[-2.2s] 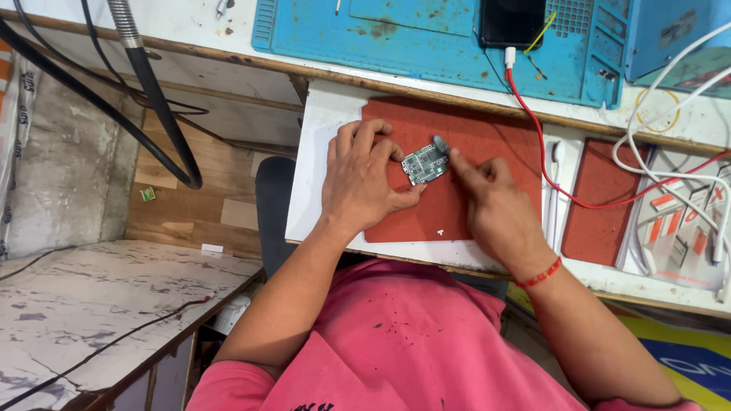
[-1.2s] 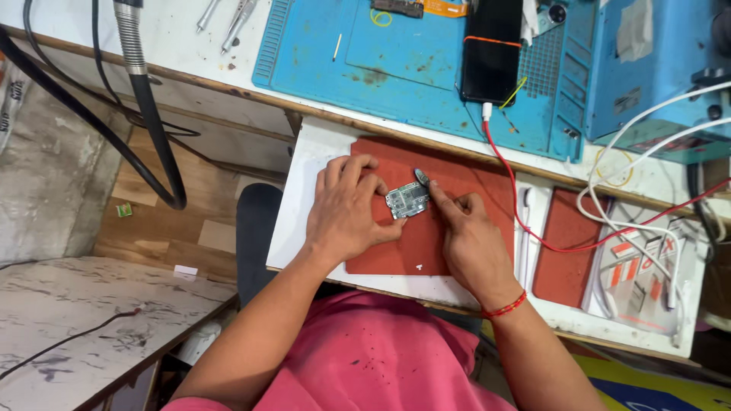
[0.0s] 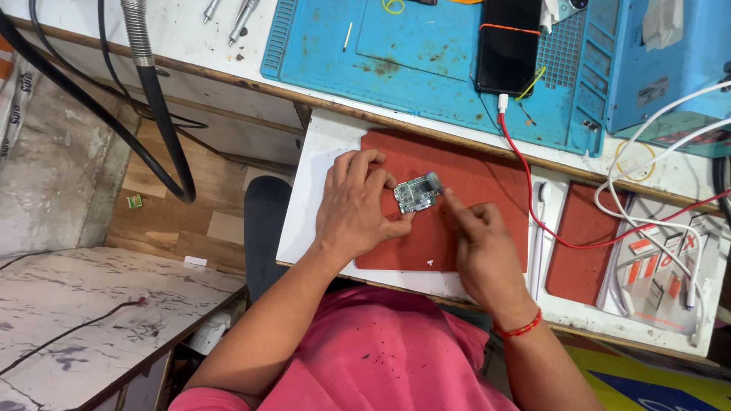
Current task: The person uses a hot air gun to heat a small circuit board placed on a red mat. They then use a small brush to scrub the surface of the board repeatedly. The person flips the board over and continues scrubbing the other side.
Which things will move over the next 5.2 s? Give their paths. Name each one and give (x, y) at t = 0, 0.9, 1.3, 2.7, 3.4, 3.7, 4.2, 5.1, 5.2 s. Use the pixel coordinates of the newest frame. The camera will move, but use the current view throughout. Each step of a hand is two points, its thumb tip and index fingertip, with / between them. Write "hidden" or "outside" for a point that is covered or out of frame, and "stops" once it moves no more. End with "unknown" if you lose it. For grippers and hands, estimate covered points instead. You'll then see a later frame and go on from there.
small purple toothbrush: (434, 183) (435, 189) (429, 187) (419, 198) (420, 195) (425, 184) (425, 177) (426, 186) (397, 190)
right hand: (464, 233)/(446, 193) (472, 228)/(449, 193) (467, 228)/(442, 194) (454, 247)/(432, 210) (456, 238)/(435, 202) (454, 236)/(433, 198) (453, 236)/(433, 196) (453, 239)/(433, 198) (443, 234)/(420, 193)

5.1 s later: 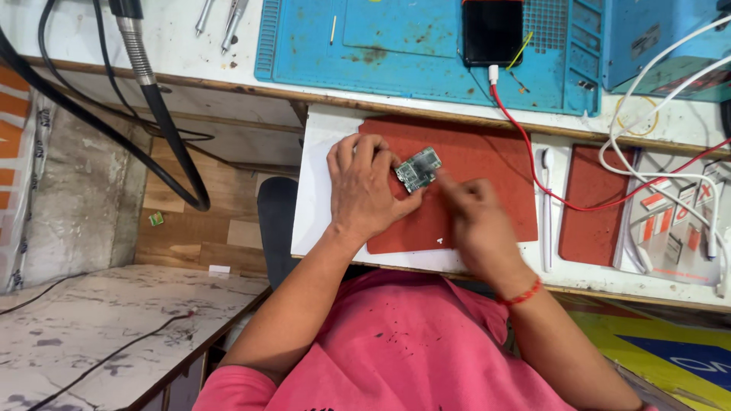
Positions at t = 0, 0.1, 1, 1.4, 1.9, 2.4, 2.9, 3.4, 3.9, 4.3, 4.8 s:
small green circuit board: (418, 169) (407, 169) (402, 175) (404, 179) (403, 177) (401, 174) stops
small purple toothbrush: (425, 168) (397, 175) (396, 184) (401, 184) (392, 174) (407, 156) (398, 182) (396, 180) (402, 186) (401, 168) (400, 161)
left hand: (417, 191)/(394, 168) (412, 189)/(387, 168) (399, 201)/(373, 171) (399, 204)/(371, 169) (398, 205)/(375, 172) (397, 201)/(380, 174) (397, 198)/(379, 174) outside/(466, 388) outside (397, 203)/(376, 160) (391, 194)/(375, 168)
right hand: (459, 216)/(434, 178) (448, 213)/(421, 176) (453, 221)/(416, 187) (447, 218)/(413, 181) (435, 210)/(402, 180) (443, 203)/(414, 171) (446, 217)/(414, 186) (445, 221)/(415, 183) (451, 222)/(420, 189) (445, 202)/(417, 170) (438, 192)/(411, 161)

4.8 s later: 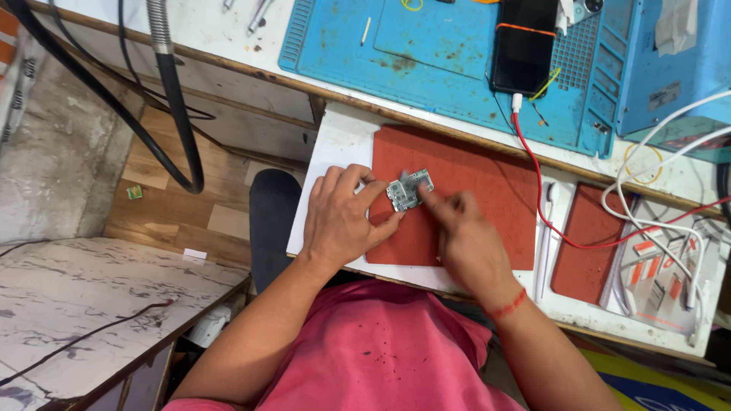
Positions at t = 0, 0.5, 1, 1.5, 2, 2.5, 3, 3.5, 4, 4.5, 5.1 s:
small purple toothbrush: (410, 182) (417, 177) (419, 174) (424, 169) (437, 171) (411, 193) (401, 202) (404, 197) (412, 205) (398, 186) (405, 198)
right hand: (443, 219)/(422, 183) (452, 217)/(429, 178) (451, 214)/(429, 179) (456, 229)/(432, 190) (460, 228)/(434, 195) (447, 237)/(423, 202) (449, 246)/(421, 204) (449, 240)/(422, 201) (455, 249)/(428, 209) (443, 242)/(416, 200) (452, 238)/(427, 196)

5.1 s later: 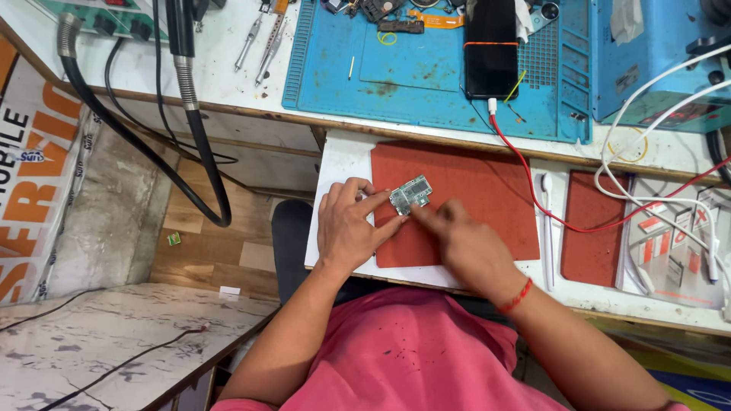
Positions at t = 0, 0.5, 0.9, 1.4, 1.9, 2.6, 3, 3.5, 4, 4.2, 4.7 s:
small purple toothbrush: (401, 200) (410, 188) (402, 201) (410, 187) (422, 185) (420, 179) (419, 185) (418, 187) (415, 191) (412, 190) (433, 186)
left hand: (403, 220)/(390, 193) (401, 216)/(387, 192) (401, 213)/(386, 194) (404, 216)/(386, 195) (405, 221)/(389, 196) (406, 221)/(388, 198) (407, 220)/(390, 198) (408, 219)/(391, 197) (409, 218)/(392, 195) (409, 218)/(392, 196) (418, 219)/(397, 196)
right hand: (450, 230)/(420, 195) (450, 224)/(425, 190) (453, 230)/(422, 198) (458, 217)/(430, 187) (460, 224)/(432, 188) (460, 222)/(431, 186) (463, 226)/(435, 191) (463, 226)/(434, 192) (463, 224)/(433, 191) (460, 222)/(430, 191) (466, 220)/(451, 193)

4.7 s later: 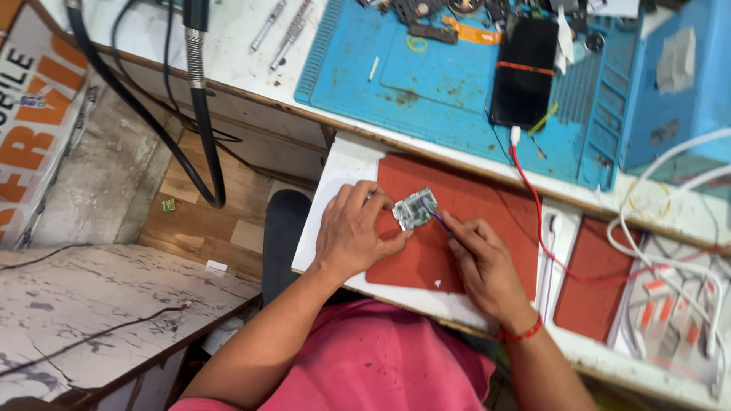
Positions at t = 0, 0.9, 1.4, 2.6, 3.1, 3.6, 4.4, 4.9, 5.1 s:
small purple toothbrush: (427, 205) (413, 217) (411, 224) (408, 235) (406, 235) (411, 230) (417, 219) stops
right hand: (454, 246)/(443, 216) (450, 260)/(428, 230) (448, 262)/(425, 235) (448, 270)/(423, 244) (450, 270)/(423, 242) (450, 269)/(426, 239) (464, 250)/(435, 215) (454, 261)/(425, 223) (459, 273)/(430, 234)

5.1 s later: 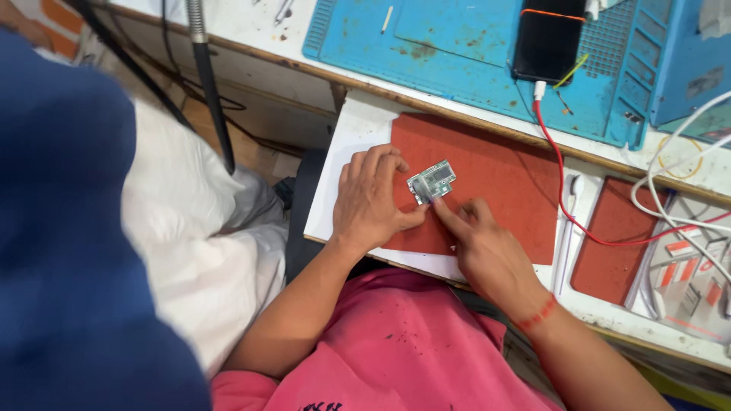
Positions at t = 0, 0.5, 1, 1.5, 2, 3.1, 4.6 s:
right hand: (467, 240)/(437, 200) (467, 233)/(440, 196) (472, 227)/(446, 187) (476, 241)/(445, 198) (468, 245)/(439, 203) (475, 230)/(448, 186) (474, 246)/(446, 199)

